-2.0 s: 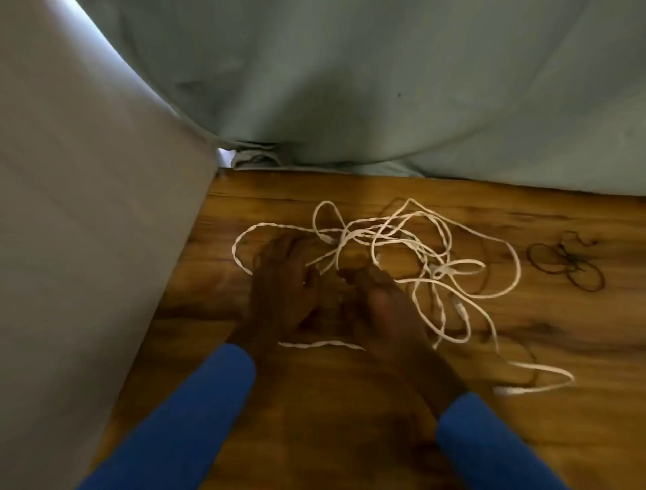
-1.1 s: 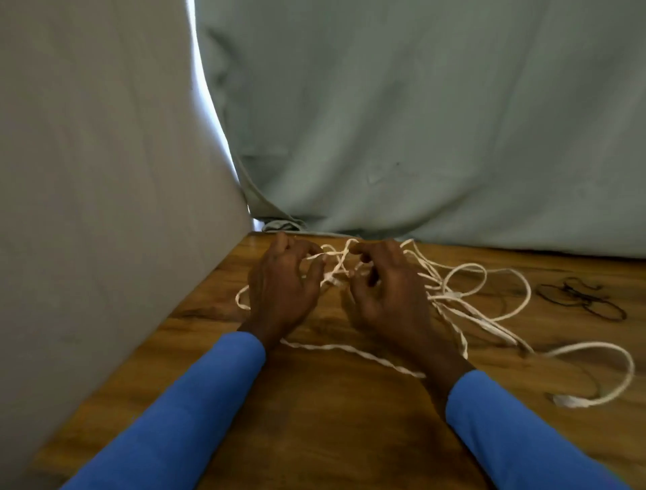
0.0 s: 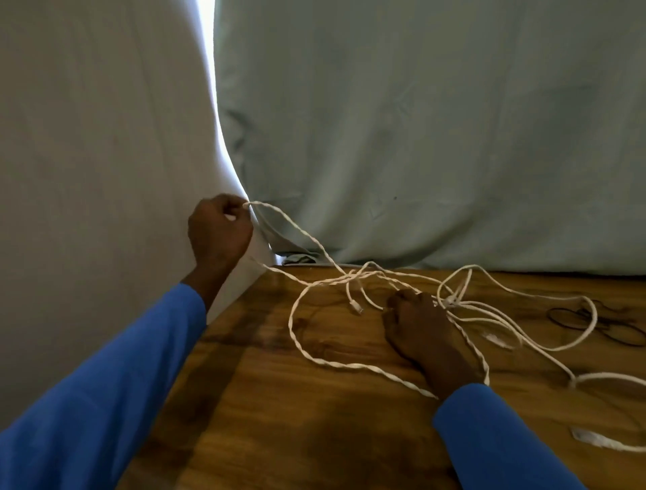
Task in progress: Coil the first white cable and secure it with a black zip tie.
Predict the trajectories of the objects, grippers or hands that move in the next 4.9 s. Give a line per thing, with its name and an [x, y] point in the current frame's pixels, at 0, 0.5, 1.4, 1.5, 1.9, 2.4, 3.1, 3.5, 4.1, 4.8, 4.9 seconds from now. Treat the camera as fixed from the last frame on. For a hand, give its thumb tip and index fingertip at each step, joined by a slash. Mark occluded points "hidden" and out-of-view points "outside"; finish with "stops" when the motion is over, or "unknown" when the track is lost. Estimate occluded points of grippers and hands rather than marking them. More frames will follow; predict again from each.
white twisted network cable: [308, 242] [379, 258] [331, 312] [344, 327] [358, 295] [334, 245] [272, 239] [320, 265] [319, 312] [326, 290] [321, 291]
white twisted network cable: [389, 359] [392, 374] [420, 377] [423, 380] [427, 383] [427, 383] [417, 375] [407, 380] [415, 380] [400, 384] [403, 383]
white smooth network cable: [530, 328] [553, 338] [571, 343] [574, 346] [581, 354] [598, 363] [589, 368] stops
left hand: [244, 206]/[245, 204] [382, 226]/[383, 230] [363, 248]/[348, 224] [380, 300]/[372, 256] [375, 308]/[370, 270] [325, 240]/[331, 249] [252, 187]/[250, 212] [324, 243]/[317, 258] [360, 266]/[353, 256] [360, 239]/[352, 244] [369, 232]/[358, 236]
right hand: [387, 308]/[390, 302] [324, 319]/[363, 263] [378, 299]/[375, 294] [377, 301]/[373, 296] [389, 317]/[398, 282] [394, 319]/[403, 290] [396, 298]/[403, 275] [351, 289]/[362, 286] [366, 306]/[363, 310] [373, 305]/[381, 281] [384, 303]/[409, 270]

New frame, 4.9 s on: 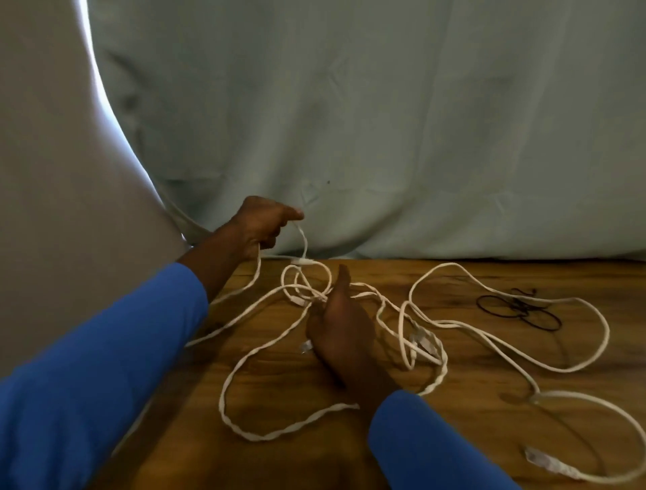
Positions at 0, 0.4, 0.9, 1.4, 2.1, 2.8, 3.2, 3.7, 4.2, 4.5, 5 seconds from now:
white twisted network cable: [242, 288] [187, 275] [157, 335] [167, 451] [185, 359] [235, 343] [216, 335] [229, 314] [246, 311] [299, 315] [289, 312]
white twisted network cable: [338, 389] [353, 379] [348, 377] [353, 377] [286, 410] stops
left hand: [300, 218]/[286, 223] [211, 135]/[213, 135] [19, 57]/[36, 35] [167, 170]/[163, 170] [230, 259]/[243, 269] [284, 339]/[267, 346] [260, 323]/[272, 312] [255, 289]/[258, 298] [248, 345]/[272, 335] [287, 330]/[287, 322] [287, 332]/[284, 322]
right hand: [316, 298]/[343, 260] [338, 298]/[342, 309] [344, 305]/[345, 307] [353, 305]/[355, 303] [292, 265]/[276, 300] [298, 269]/[279, 275] [273, 284]/[276, 324] [263, 284]/[261, 317] [321, 251]/[296, 247] [321, 263]/[307, 256] [282, 287]/[267, 299]

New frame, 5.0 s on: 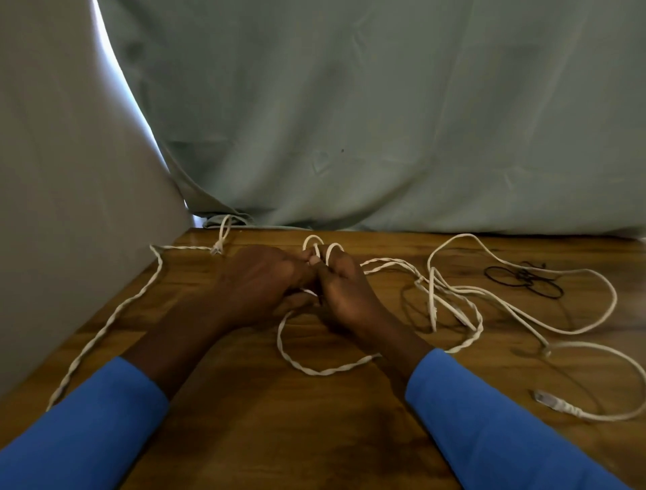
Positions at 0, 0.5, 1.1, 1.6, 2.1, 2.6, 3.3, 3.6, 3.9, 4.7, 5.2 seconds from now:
white twisted network cable: [318, 278] [295, 269] [351, 262] [318, 264] [309, 268] [343, 242] [313, 260] [294, 270] [301, 267] [329, 258] [311, 275]
left hand: [319, 296]/[312, 288] [271, 242]/[260, 235] [318, 309]/[328, 305] [309, 256]/[301, 256] [267, 229]/[275, 235] [324, 300]/[300, 317] [305, 261]/[295, 248] [264, 223]/[256, 224] [281, 240]/[289, 251] [317, 286]/[317, 282] [311, 272]/[305, 262]
right hand: [310, 253]/[294, 265] [302, 246]/[297, 287] [387, 216]/[370, 227] [323, 239]/[317, 269] [317, 238]/[317, 271] [372, 208]/[360, 225] [313, 241]/[303, 267] [291, 245]/[295, 288] [311, 228]/[311, 259] [326, 235]/[319, 264] [308, 253]/[299, 280]

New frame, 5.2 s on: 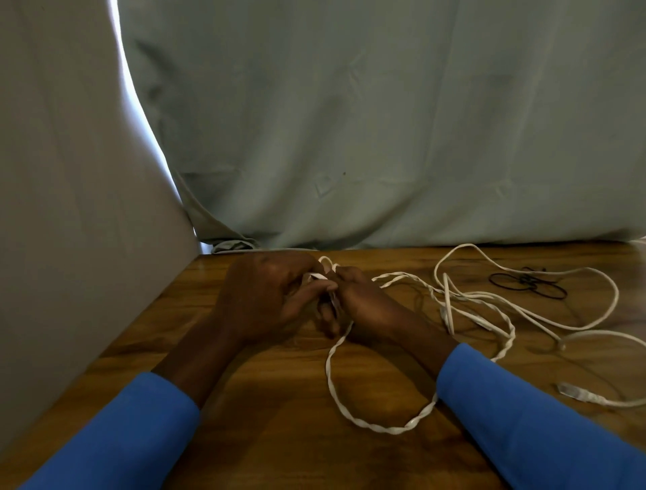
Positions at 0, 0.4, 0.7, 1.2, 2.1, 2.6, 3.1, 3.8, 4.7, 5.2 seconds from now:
white twisted network cable: [329, 285] [308, 294] [323, 273] [361, 244] [343, 256] [315, 280] [310, 288] [359, 254] [337, 275] [337, 268]
left hand: [331, 280]/[324, 272] [285, 245]/[279, 246] [281, 257]/[287, 276] [335, 289]/[344, 267] [322, 267]/[325, 262] [281, 233]/[287, 229] [258, 231]/[269, 233] [342, 295]/[343, 285] [347, 289]/[333, 259] [343, 279]/[330, 264]
right hand: [324, 265]/[317, 292] [314, 252]/[310, 295] [336, 236]/[335, 262] [381, 222]/[367, 229] [333, 247]/[327, 270] [331, 240]/[310, 304] [337, 226]/[315, 292] [378, 226]/[360, 242] [342, 245]/[313, 256] [343, 247]/[314, 256]

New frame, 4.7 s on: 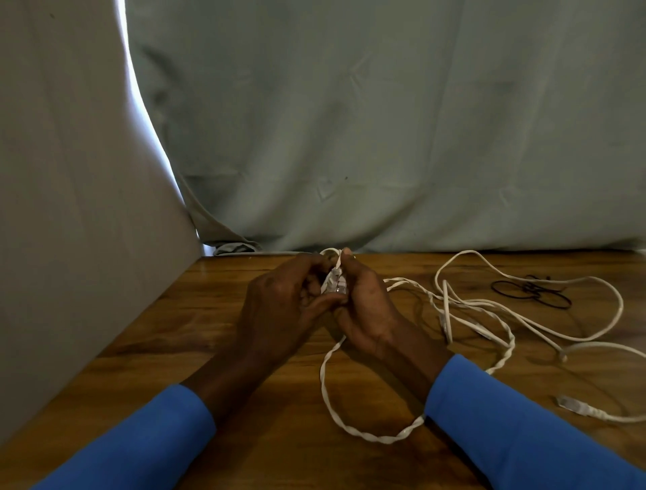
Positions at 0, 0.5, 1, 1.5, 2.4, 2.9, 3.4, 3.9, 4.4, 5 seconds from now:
white twisted network cable: [335, 280] [336, 273] [328, 266] [331, 264] [318, 286] [320, 294] [307, 297] [314, 291] [336, 293] [565, 352]
left hand: [344, 294]/[330, 264] [340, 285]/[328, 268] [333, 277]/[333, 267] [332, 274]/[328, 267] [321, 254]/[328, 273] [322, 255]/[324, 272] [311, 255]/[313, 265] [307, 250]/[317, 265] [335, 271]/[342, 262] [386, 332]/[390, 297]
right hand: [340, 250]/[312, 260] [342, 252]/[313, 260] [345, 248]/[302, 256] [327, 250]/[307, 256] [339, 245]/[332, 287] [346, 239]/[322, 288] [327, 251]/[300, 273] [330, 243]/[320, 288] [357, 243]/[348, 288] [624, 303]/[580, 354]

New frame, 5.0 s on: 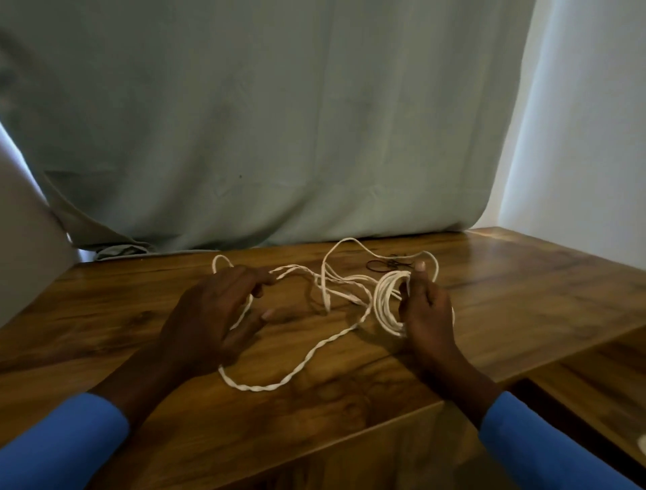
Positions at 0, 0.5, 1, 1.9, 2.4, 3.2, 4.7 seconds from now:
white twisted network cable: [394, 301] [417, 291] [413, 291] [291, 277] [254, 275] [239, 289] [218, 315]
black zip tie: hidden hidden hidden [247, 268] [224, 263] [167, 259] [171, 261]
left hand: [270, 305]/[275, 278] [384, 252]/[386, 252] [377, 261]/[369, 260] [244, 269]/[245, 268] [219, 264]/[228, 263] [168, 260]/[164, 264] [174, 263]/[182, 261]
right hand: [422, 264]/[402, 301] [453, 262]/[424, 285] [449, 262]/[414, 287] [312, 234]/[302, 277] [271, 241]/[243, 261] [246, 249]/[220, 275] [220, 261]/[211, 297]

